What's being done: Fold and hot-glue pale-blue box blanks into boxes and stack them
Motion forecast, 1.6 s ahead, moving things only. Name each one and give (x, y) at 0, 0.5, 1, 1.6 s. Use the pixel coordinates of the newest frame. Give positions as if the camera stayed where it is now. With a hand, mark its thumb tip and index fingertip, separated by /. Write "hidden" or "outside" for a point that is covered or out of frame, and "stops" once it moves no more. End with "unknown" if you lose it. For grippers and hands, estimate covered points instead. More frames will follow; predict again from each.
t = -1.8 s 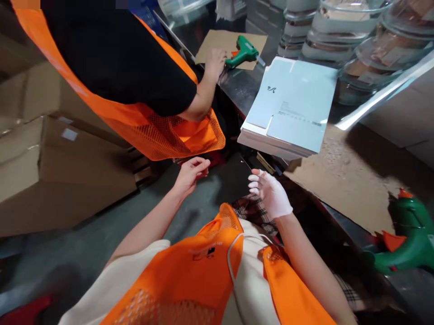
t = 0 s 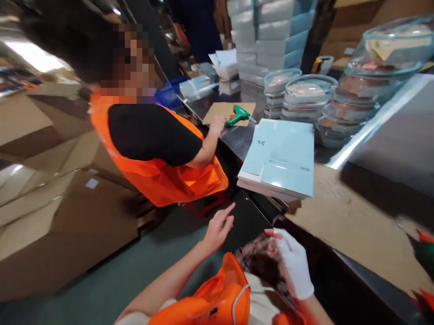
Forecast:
left hand: (231, 215)/(232, 203) outside/(402, 305) outside/(406, 279) (416, 320)/(374, 256)
right hand: (275, 230)/(269, 232) outside outside outside

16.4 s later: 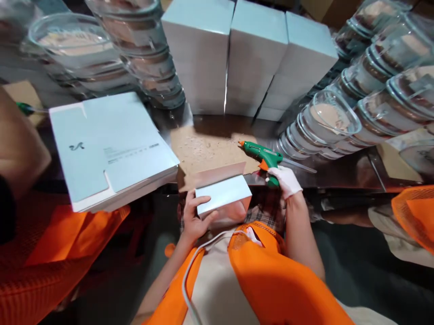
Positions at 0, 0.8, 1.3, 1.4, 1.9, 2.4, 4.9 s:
green hot glue gun: (264, 159) (256, 199) (270, 182) (273, 181) (267, 158) (272, 146) (272, 146)
pale-blue cardboard box: (222, 196) (241, 187) (234, 190) (234, 190) (233, 194) (239, 201) (303, 136)
clear glass food container: (332, 116) (332, 116) (332, 116) (332, 116) (332, 116) (332, 116) (394, 106)
left hand: (215, 210)/(209, 201) (234, 192)/(231, 183) (231, 195)/(224, 187) (230, 195)/(223, 187) (224, 196)/(216, 186) (228, 204)/(203, 180) (286, 143)/(281, 136)
right hand: (264, 170)/(268, 171) (248, 207)/(251, 204) (263, 196)/(268, 197) (264, 195)/(270, 196) (269, 160)/(269, 173) (281, 201)/(255, 183) (390, 126)/(383, 113)

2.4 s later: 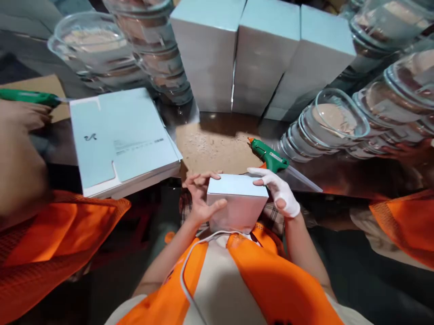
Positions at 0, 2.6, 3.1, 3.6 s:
pale-blue cardboard box: (236, 200) (309, 138) (252, 163) (254, 177)
clear glass food container: (338, 117) (417, 109) (420, 213) (251, 181)
left hand: (225, 202)/(202, 177) (289, 144)/(286, 137) (242, 200)/(228, 156) (234, 203)/(231, 178)
right hand: (278, 205)/(254, 184) (411, 131)/(405, 116) (395, 202)/(367, 171) (287, 187)/(306, 149)

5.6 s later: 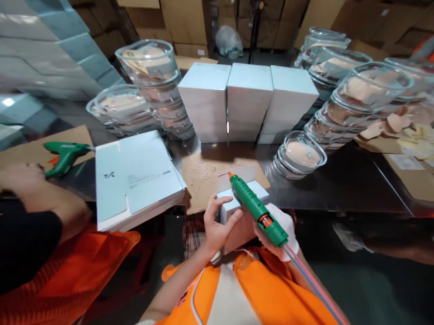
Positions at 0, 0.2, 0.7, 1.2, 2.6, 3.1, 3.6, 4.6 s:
green hot glue gun: hidden (275, 197) (271, 180) stops
pale-blue cardboard box: (241, 212) (237, 211) (235, 217) (237, 224) hidden (299, 65) (303, 64) (303, 64)
flat pale-blue box blank: (137, 177) (137, 177) (137, 177) (137, 177) (137, 177) hidden hidden (220, 234)
left hand: (238, 210)/(231, 203) (232, 210)/(225, 203) (224, 209)/(217, 201) (221, 203)/(210, 189) (220, 192)/(198, 171) unknown

